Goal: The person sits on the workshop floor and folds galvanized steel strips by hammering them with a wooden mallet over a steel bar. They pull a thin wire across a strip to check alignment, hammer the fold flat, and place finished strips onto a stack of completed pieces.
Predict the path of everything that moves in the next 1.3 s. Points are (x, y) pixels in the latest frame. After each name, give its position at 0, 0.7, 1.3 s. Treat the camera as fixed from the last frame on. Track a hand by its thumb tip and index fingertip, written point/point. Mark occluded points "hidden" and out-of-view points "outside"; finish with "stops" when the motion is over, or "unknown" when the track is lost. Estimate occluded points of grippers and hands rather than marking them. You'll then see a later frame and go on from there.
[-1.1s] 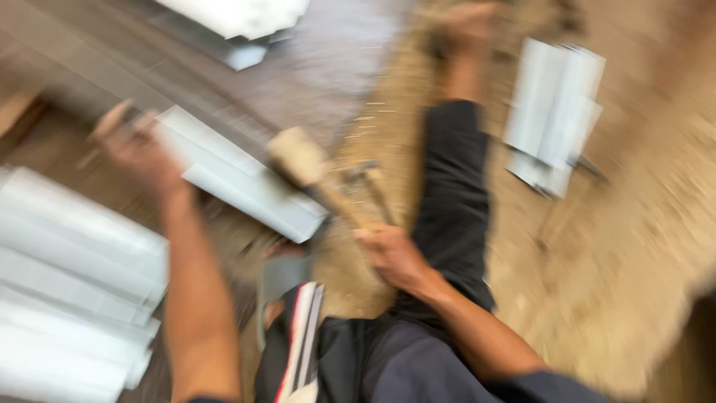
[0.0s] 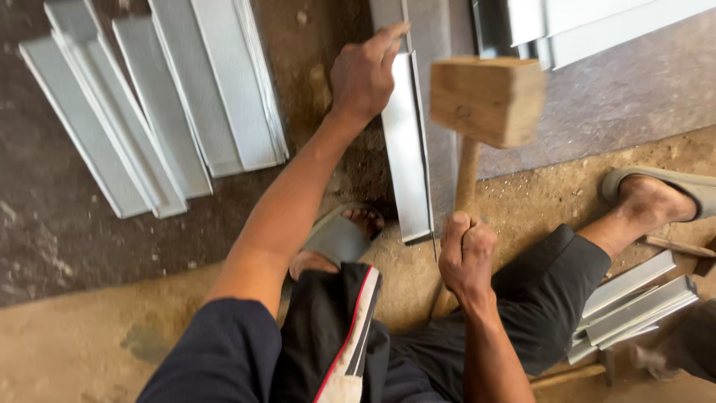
wooden mallet: (479, 125) (474, 81) (443, 178)
left hand: (401, 40)/(407, 19) (399, 44)/(406, 25) (380, 56)/(395, 36)
right hand: (458, 208)/(452, 240) (460, 182)/(454, 221) (445, 259)/(442, 277)

